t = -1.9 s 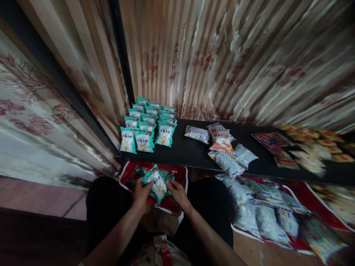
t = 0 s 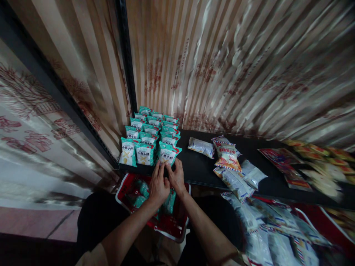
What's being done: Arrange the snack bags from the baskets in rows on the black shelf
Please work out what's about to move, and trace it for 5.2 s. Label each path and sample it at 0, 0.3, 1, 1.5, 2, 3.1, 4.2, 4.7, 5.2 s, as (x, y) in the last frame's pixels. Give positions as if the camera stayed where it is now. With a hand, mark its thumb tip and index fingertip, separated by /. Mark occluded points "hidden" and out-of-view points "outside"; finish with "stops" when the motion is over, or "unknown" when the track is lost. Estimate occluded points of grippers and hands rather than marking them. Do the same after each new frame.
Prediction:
teal and white snack bag: hidden hidden hidden hidden hidden (156, 203) (165, 202) (170, 205) (181, 210)
left hand: (165, 180)/(164, 163) (164, 179)/(164, 163) (163, 179)/(164, 163) (164, 179)/(164, 163) (164, 180)/(164, 164) (152, 209)/(157, 205) unknown
right hand: (168, 163)/(169, 158) (167, 162)/(170, 157) (167, 161)/(175, 152) (169, 157)/(171, 150) (167, 162)/(175, 152) (159, 206)/(158, 205) (176, 199)/(173, 200) (182, 204)/(181, 205) (196, 215)/(193, 214)

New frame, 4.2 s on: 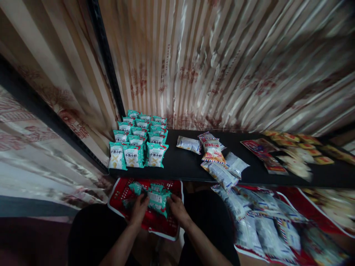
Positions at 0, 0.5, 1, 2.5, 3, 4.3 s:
teal and white snack bag: (158, 201) (161, 203) (169, 204) (179, 154) (192, 151) (181, 132)
right hand: (167, 196)/(165, 198) (172, 200)/(172, 201) (184, 208)/(182, 208) (184, 146)/(179, 145) (198, 141)/(198, 139) (183, 136)/(184, 135)

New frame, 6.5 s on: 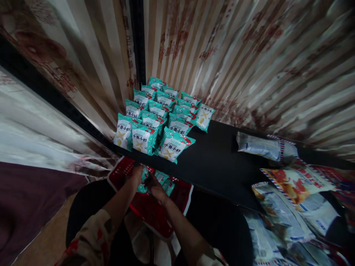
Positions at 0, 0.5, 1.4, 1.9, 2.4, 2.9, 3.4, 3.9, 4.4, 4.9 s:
teal and white snack bag: (144, 176) (147, 182) (155, 195) (169, 212) (189, 200) (205, 187) (210, 157) (213, 135) (207, 127) (205, 125)

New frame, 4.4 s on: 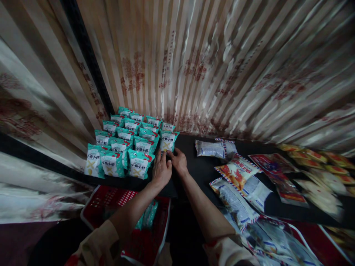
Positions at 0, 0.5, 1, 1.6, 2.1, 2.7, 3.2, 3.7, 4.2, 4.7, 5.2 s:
teal and white snack bag: hidden hidden hidden hidden hidden (117, 214) (123, 216) (128, 237) (130, 258) outside (154, 243)
left hand: (168, 161)/(165, 152) (166, 161)/(164, 151) (167, 160)/(164, 152) (162, 168)/(166, 162) (127, 216)/(132, 214) (119, 213)/(118, 207) (114, 215)/(124, 206) (111, 240)/(124, 227) (112, 252)/(121, 236) outside/(136, 233) (149, 250)/(150, 224)
right hand: (168, 151)/(170, 149) (167, 149)/(171, 143) (167, 148)/(171, 142) (169, 153)/(175, 147) (136, 219)/(133, 213) (126, 223)/(124, 212) (134, 210)/(134, 206) (140, 224)/(142, 220) (149, 242)/(152, 219) (145, 263)/(141, 224) (169, 225)/(170, 195)

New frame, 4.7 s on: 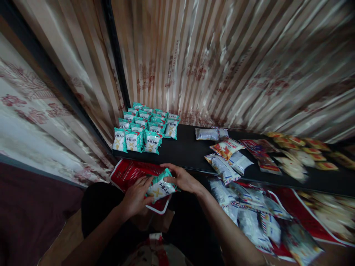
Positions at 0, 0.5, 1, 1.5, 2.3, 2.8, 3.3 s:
teal and white snack bag: (161, 187) (167, 175) (179, 151) (176, 139) (172, 134) stops
left hand: (151, 198)/(155, 178) (164, 185)/(164, 175) (178, 163)/(174, 155) (174, 155)/(172, 143) (171, 151)/(171, 141) (171, 150)/(171, 140) (169, 154)/(173, 150)
right hand: (164, 180)/(160, 167) (177, 165)/(177, 155) (181, 160)/(179, 156) (176, 146)/(176, 144) (173, 140)/(174, 141) (173, 139)/(174, 140) (177, 143)/(180, 139)

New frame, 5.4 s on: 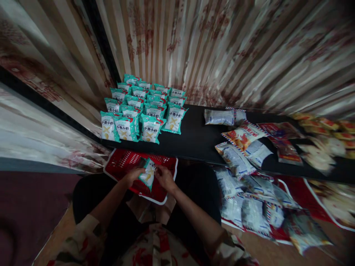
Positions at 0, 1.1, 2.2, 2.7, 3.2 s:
teal and white snack bag: (148, 174) (166, 170) (181, 131) (173, 128) (172, 127)
left hand: (146, 173)/(148, 173) (161, 184)/(167, 167) (175, 155)/(176, 140) (171, 152)/(172, 137) (171, 151)/(170, 136)
right hand: (156, 174)/(153, 167) (180, 180)/(180, 167) (181, 143)/(184, 137) (174, 138)/(178, 132) (176, 131)/(180, 122)

